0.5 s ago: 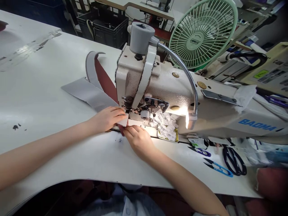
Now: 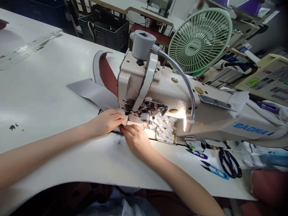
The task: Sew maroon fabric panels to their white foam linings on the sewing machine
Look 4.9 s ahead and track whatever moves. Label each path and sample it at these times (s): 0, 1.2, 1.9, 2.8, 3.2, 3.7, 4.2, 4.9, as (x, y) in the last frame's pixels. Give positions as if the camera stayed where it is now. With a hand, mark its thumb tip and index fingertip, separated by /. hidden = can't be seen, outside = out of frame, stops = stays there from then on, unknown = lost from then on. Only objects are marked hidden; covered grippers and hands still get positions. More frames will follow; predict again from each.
maroon foam-backed panel with long strip: (104, 93) (113, 87) (113, 87) (96, 102) stops
left hand: (119, 122)/(124, 123) (124, 110)/(125, 114) (122, 109)/(122, 112) (116, 134)/(118, 131) (114, 132)/(119, 129) (109, 130)/(117, 124) (111, 132)/(119, 128) (108, 133)/(117, 131)
right hand: (125, 133)/(120, 129) (126, 126)/(123, 117) (154, 126)/(152, 128) (123, 130)/(124, 130) (123, 129)/(122, 126) (120, 130)/(120, 123) (120, 130)/(121, 126) (129, 131)/(121, 130)

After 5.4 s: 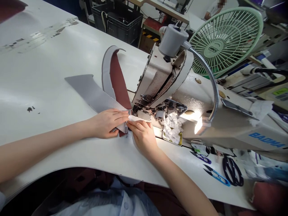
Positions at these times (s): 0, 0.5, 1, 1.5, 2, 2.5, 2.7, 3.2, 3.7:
maroon foam-backed panel with long strip: (112, 96) (120, 91) (121, 90) (121, 86) (125, 83) (126, 80) (125, 84) (94, 123) (108, 118)
small white fabric tab: (133, 118) (136, 113) (136, 116) (133, 112) (133, 110) hidden hidden hidden hidden
left hand: (118, 128)/(129, 121) (128, 119)/(136, 113) (126, 118)/(132, 115) (129, 112)/(134, 110) (129, 108)/(134, 108) (130, 89)/(128, 76) (119, 92)/(124, 86) (79, 171)/(98, 179) (103, 141)/(114, 124)
right hand: (133, 128)/(126, 124) (138, 122)/(134, 116) (135, 127)/(132, 123) (136, 124)/(133, 117) (136, 123)/(133, 115) (137, 122)/(133, 114) (136, 123)/(132, 118) (109, 161)/(108, 133) (123, 195)/(113, 199)

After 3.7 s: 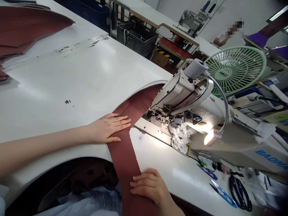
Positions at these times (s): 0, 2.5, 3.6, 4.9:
maroon foam-backed panel with long strip: (128, 120) (82, 73) (81, 81) (88, 78)
curved white-lined panel with maroon tip: hidden (124, 136) (89, 158) (90, 148)
left hand: (122, 139)/(132, 126) (100, 98)/(95, 94) (106, 135)/(120, 126) (95, 125)/(111, 118)
right hand: (137, 191)/(127, 193) (111, 165)/(110, 146) (138, 127)/(134, 126) (109, 121)/(119, 105)

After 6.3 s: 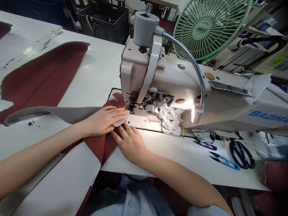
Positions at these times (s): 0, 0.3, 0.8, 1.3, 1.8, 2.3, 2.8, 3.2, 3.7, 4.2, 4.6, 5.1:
maroon foam-backed panel with long strip: (45, 84) (45, 85) (49, 85) (48, 83) (49, 81) (43, 83) (39, 85) (49, 82) (53, 79) (52, 79) (52, 78) (54, 81)
curved white-lined panel with maroon tip: (76, 171) (76, 173) (84, 173) (86, 171) (88, 170) (90, 172) (84, 176) (89, 172) (86, 167) (79, 161) (77, 158) (75, 153)
left hand: (115, 122)/(127, 117) (115, 123)/(127, 117) (120, 121)/(131, 113) (121, 118)/(131, 113) (123, 119)/(131, 113) (124, 118)/(129, 115) (126, 118)/(128, 116) (124, 119)/(129, 117) (125, 116)/(128, 116) (128, 114)/(128, 117) (127, 110)/(126, 113) (127, 106)/(126, 108)
right hand: (118, 138)/(112, 129) (118, 138)/(112, 129) (127, 134)/(119, 128) (127, 133)/(120, 126) (128, 132)/(123, 125) (132, 136)/(127, 135) (132, 140)/(125, 136) (131, 142)/(126, 136) (129, 138)/(125, 131) (123, 135)/(123, 123) (123, 129)/(122, 118) (122, 124)/(123, 113)

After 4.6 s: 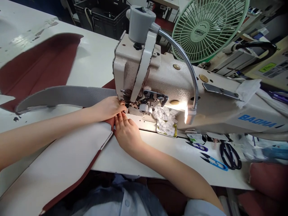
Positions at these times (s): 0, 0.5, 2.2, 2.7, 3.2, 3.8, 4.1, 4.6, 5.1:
maroon foam-backed panel with long strip: (40, 71) (42, 73) hidden hidden (109, 121) (29, 82) (31, 79) stops
curved white-lined panel with maroon tip: (65, 156) (64, 151) hidden hidden (80, 159) (48, 174) (50, 174) (49, 173) (48, 178)
right hand: (117, 128)/(116, 117) (116, 122)/(117, 112) (166, 127)/(164, 128) (157, 130)/(156, 131) (127, 125)/(124, 121) (122, 123)/(122, 118) (119, 125)/(119, 118) (118, 125)/(120, 121) (131, 126)/(124, 127)

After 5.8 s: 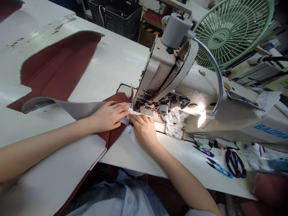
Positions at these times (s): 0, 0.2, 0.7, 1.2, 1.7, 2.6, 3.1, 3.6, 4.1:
maroon foam-backed panel with long strip: (58, 72) (57, 70) (58, 69) (60, 69) (61, 67) (60, 65) (63, 64) (16, 15) (57, 146)
curved white-lined panel with maroon tip: (68, 165) (73, 158) (74, 156) (72, 159) (69, 156) (66, 143) (62, 140) (51, 111) (33, 71)
left hand: (121, 119)/(130, 113) (126, 113)/(135, 109) (130, 114)/(138, 109) (128, 129)/(133, 120) (128, 124)/(135, 116) (128, 116)/(137, 110) (34, 65)/(57, 60) outside (41, 171)/(58, 163)
right hand: (135, 122)/(129, 117) (139, 118)/(134, 112) (141, 119)/(137, 113) (140, 118)/(137, 114) (139, 120)/(137, 115) (140, 117)/(138, 108) (127, 129)/(120, 119) (104, 110)/(103, 98) (110, 118)/(108, 108)

